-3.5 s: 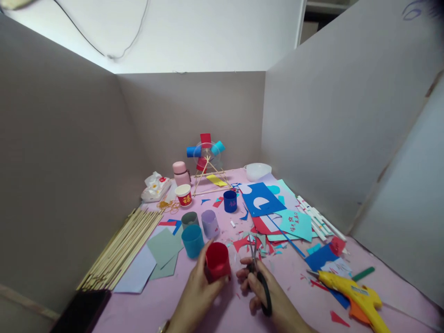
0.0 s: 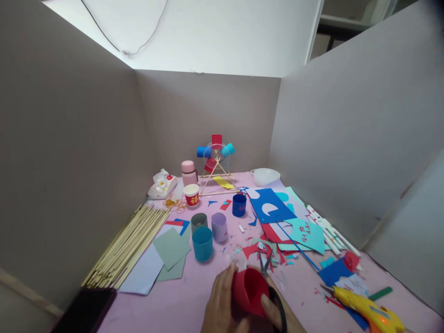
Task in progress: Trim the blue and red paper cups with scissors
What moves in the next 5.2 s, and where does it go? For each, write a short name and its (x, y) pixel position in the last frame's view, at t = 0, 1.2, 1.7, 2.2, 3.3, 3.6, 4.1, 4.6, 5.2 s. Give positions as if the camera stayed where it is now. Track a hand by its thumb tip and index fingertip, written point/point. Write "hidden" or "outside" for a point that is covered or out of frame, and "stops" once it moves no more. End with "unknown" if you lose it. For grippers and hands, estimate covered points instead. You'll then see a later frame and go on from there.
red paper cup: (251, 291) hidden hidden (237, 288) (225, 281) (225, 280) (227, 286) (239, 299) (245, 277)
black-handled scissors: (268, 281) hidden hidden (271, 279) (270, 271) (268, 280) (266, 266) stops

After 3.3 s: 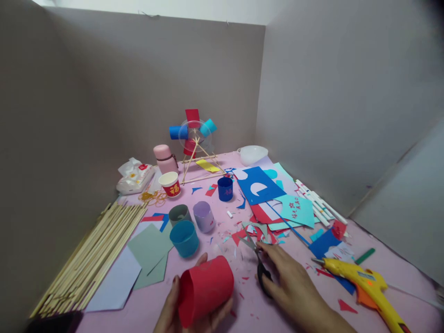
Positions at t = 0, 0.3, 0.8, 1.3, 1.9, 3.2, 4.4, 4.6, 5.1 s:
red paper cup: (206, 290) (207, 288) (212, 288) (226, 300) (232, 279) (220, 301) (225, 286) (229, 278) (235, 287)
black-handled scissors: (259, 260) (257, 272) (255, 254) (258, 256) stops
left hand: (184, 279)/(202, 264) (196, 282)/(205, 266) (197, 277)/(198, 257) (205, 290)/(212, 264) (241, 330)/(223, 266) (241, 312)/(224, 269) (231, 309)/(219, 274) (226, 304)/(218, 272) (209, 287)/(212, 279)
right hand: (265, 277)/(254, 248) (249, 282)/(248, 264) (265, 268)/(254, 248) (232, 332)/(229, 253) (235, 331)/(224, 272) outside/(226, 272) (238, 293)/(234, 309) (242, 283)/(235, 306) (242, 280)/(235, 303)

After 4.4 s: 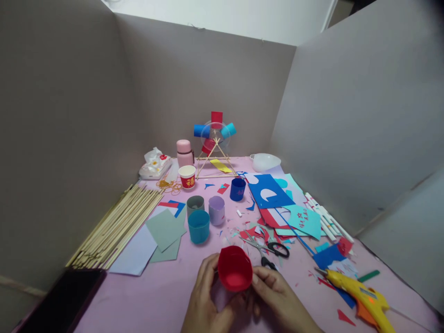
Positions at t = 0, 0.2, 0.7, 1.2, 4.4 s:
red paper cup: (235, 269) (240, 264) (244, 273) (250, 289) (221, 273)
left hand: (239, 289)/(231, 259) (236, 284)/(230, 257) (222, 267)/(223, 262) (226, 270)/(231, 268) (220, 287)/(219, 246)
right hand: (249, 276)/(240, 292) (252, 269)/(241, 289) (251, 267)/(240, 288) (253, 269)/(242, 278) (273, 254)/(264, 238)

